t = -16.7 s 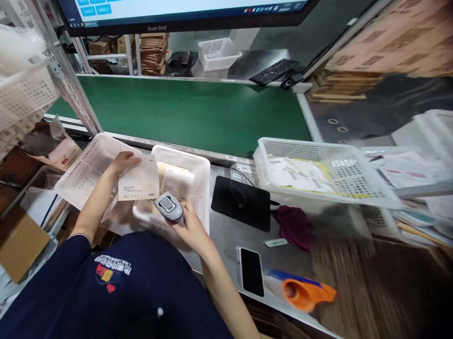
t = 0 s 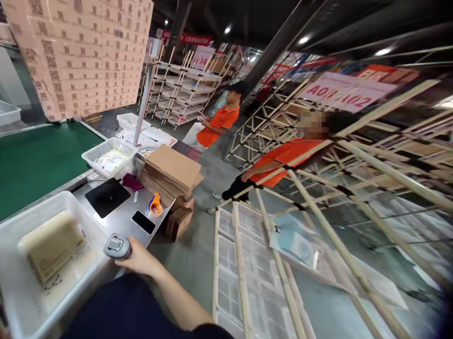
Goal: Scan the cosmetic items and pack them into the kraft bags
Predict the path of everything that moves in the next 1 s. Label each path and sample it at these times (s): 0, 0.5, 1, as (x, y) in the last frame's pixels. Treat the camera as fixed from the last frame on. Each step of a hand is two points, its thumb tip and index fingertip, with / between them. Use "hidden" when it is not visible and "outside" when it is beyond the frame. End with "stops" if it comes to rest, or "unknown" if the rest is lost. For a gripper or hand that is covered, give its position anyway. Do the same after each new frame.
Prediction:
gray handheld barcode scanner: (118, 248) (100, 255) (73, 253)
right hand: (113, 266)/(114, 248) (99, 274)/(99, 255) (70, 271)/(71, 255)

